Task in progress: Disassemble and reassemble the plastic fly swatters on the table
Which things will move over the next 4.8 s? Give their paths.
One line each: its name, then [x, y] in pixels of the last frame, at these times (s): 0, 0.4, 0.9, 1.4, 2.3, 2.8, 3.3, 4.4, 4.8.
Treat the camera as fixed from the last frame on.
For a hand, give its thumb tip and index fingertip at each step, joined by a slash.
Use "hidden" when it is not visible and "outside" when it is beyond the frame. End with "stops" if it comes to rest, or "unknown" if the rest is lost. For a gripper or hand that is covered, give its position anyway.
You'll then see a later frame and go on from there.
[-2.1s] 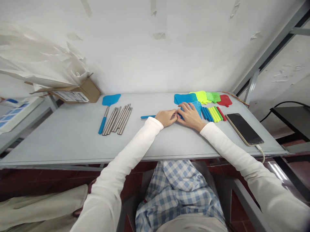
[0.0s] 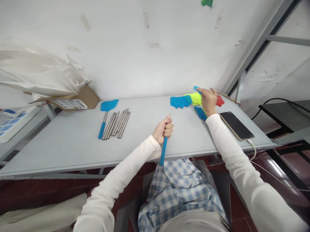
blue fly swatter head: [198, 90] [184, 97] [184, 101] stops
telescopic metal rod: [168, 126] [168, 118] [163, 112] [155, 107] [153, 104] [153, 107] [156, 105] [153, 106] [151, 108]
blue handle grip: [164, 151] [166, 139] [171, 127] [165, 114] [163, 114] [165, 115] [167, 115] [165, 116] [165, 112]
left hand: [172, 116]/[169, 124] [169, 108]/[164, 117] [159, 103]/[159, 111] [153, 99]/[152, 106] [151, 97]/[150, 103] [150, 98]/[148, 105] [155, 97]/[152, 105] [149, 95]/[147, 104] [144, 99]/[144, 106]
right hand: [201, 93]/[195, 90] [185, 104]/[178, 104] [188, 105]/[181, 104] [165, 117]/[168, 122] [164, 114]/[167, 122] [164, 116]/[165, 118] [166, 112]/[169, 118] [162, 110]/[165, 120] [160, 112]/[163, 114]

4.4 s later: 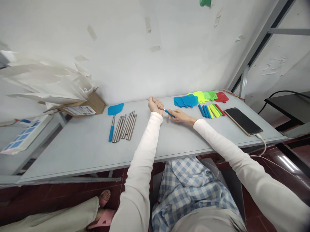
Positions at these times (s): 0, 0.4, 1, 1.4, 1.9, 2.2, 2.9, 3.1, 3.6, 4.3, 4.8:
telescopic metal rod: [158, 106] [156, 108] [155, 109] [155, 110] [158, 110] [159, 111] [159, 114] [160, 115] [158, 116] [160, 114] [161, 114]
blue handle grip: [171, 115] [170, 111] [178, 105] [182, 104] [184, 103] [187, 104] [198, 107] [199, 106] [200, 109] [202, 112] [202, 112]
left hand: [153, 96]/[152, 104] [148, 100]/[149, 107] [138, 99]/[144, 109] [139, 103]/[144, 108] [144, 102]/[146, 103] [145, 102]/[146, 104] [152, 105]/[150, 109] [152, 106]/[150, 109] [149, 104]/[150, 106] [158, 99]/[158, 96] [162, 112]/[162, 101]
right hand: [167, 109]/[170, 119] [165, 111]/[168, 114] [177, 107]/[176, 105] [180, 105]/[179, 103] [183, 103]/[181, 99] [185, 105]/[185, 102] [196, 107]/[199, 104] [197, 107]/[199, 105] [197, 105]/[197, 102] [184, 110]/[181, 112] [185, 111]/[182, 112]

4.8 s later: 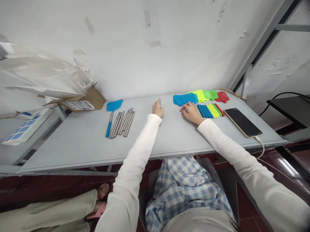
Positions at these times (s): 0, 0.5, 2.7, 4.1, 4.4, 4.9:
telescopic metal rod: [160, 112] [159, 115] [138, 119] [138, 119] [141, 115] [129, 119]
blue fly swatter head: [114, 105] [114, 105] [118, 104] [185, 87] [185, 88] [183, 89]
telescopic metal rod: [111, 117] [111, 117] hidden [185, 111] stops
blue handle grip: [108, 130] [108, 130] hidden [186, 127] stops
left hand: [161, 110]/[161, 99] [163, 115]/[161, 108] [113, 117]/[111, 119] [179, 117]/[182, 111] [150, 118]/[152, 113] [125, 119]/[128, 115]
right hand: [184, 109]/[181, 111] [184, 110]/[181, 111] [183, 112]/[180, 112] [183, 99]/[183, 104] [182, 100]/[182, 106] [182, 102]/[181, 107]

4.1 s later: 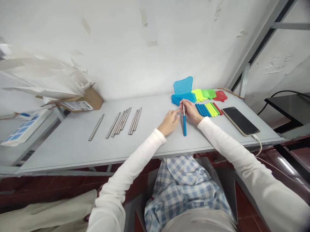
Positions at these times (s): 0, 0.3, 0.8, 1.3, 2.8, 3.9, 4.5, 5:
telescopic metal rod: [138, 119] [139, 115] [128, 118] hidden hidden hidden hidden hidden
blue fly swatter head: [183, 86] [183, 88] [181, 88] [181, 89] [179, 90] [190, 91] [188, 97] [189, 102]
telescopic metal rod: [184, 110] [183, 111] [183, 112] [183, 112] [183, 113] [170, 106] [168, 109] [170, 113]
blue handle grip: [185, 126] [185, 127] [185, 127] [185, 128] [185, 129] [154, 116] [151, 117] [150, 120]
bunch of metal rods: [121, 122] [121, 122] [120, 120] [112, 122] [108, 119] [105, 121] stops
left hand: [177, 116]/[180, 110] [148, 118]/[150, 113] [123, 119]/[127, 115] [126, 120]/[126, 115] [117, 121]/[105, 118] [172, 107]/[173, 104] [172, 108]/[173, 105] [174, 111]/[176, 108]
right hand: [181, 98]/[181, 103] [180, 99]/[180, 105] [180, 102]/[179, 106] [180, 102]/[179, 107] [179, 103]/[179, 108] [177, 102]/[173, 100] [177, 102]/[173, 102] unknown

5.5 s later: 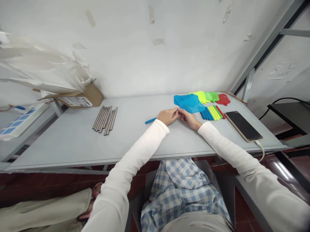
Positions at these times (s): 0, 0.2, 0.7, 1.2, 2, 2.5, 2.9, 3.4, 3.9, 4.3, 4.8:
blue fly swatter head: [192, 104] [192, 104] [190, 101] [191, 96] [185, 95] [198, 82] [189, 96] [190, 99] stops
telescopic metal rod: [171, 113] [171, 115] [169, 113] [171, 113] [176, 118] [184, 125] [170, 119] [165, 117] [164, 106] [164, 106] [140, 102]
blue handle grip: [151, 121] [150, 122] [151, 122] [151, 128] [166, 136] [173, 153] [173, 144] [169, 142] [176, 122] [175, 112] [181, 122]
left hand: [177, 112]/[177, 113] [177, 112]/[177, 110] [176, 111]/[176, 107] [178, 110]/[178, 109] [185, 103]/[184, 109] [192, 110]/[184, 121] [168, 102]/[164, 114] [162, 100]/[158, 112] [156, 91]/[160, 94] [158, 93]/[159, 102] [135, 89]/[135, 98]
right hand: [178, 108]/[180, 115] [178, 107]/[181, 114] [178, 108]/[182, 113] [192, 93]/[187, 94] [187, 84]/[188, 88] [211, 71]/[205, 80] [188, 82]/[190, 91] [187, 85]/[190, 87] [178, 105]/[171, 119] [169, 110]/[172, 115] [178, 115]/[181, 125]

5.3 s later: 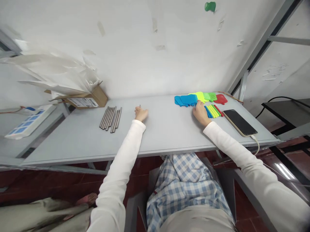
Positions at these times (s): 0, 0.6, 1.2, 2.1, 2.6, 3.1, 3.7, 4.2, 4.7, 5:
telescopic metal rod: [140, 110] [119, 118] [119, 118] [119, 118] [119, 118] [119, 118] [117, 118] [153, 108] [166, 104] [166, 105]
blue handle grip: [190, 115] [198, 111] [198, 111] [198, 111] [198, 111] [198, 111] [198, 111] [198, 111] [193, 109] [189, 108]
left hand: [148, 112]/[143, 106] [133, 114]/[132, 109] [156, 106]/[158, 102] [160, 108]/[162, 105] [160, 108]/[163, 105] [126, 112]/[121, 107] [126, 112]/[121, 107] [150, 103]/[148, 102] [158, 101]/[158, 103] [157, 102]/[158, 103]
right hand: [196, 108]/[195, 103] [186, 108]/[184, 107] [179, 113]/[177, 114] [178, 112]/[176, 113] [179, 113]/[176, 113] [178, 113]/[176, 113] [178, 113]/[176, 113] [179, 113]/[177, 113] [195, 105]/[194, 105] [189, 108]/[189, 106]

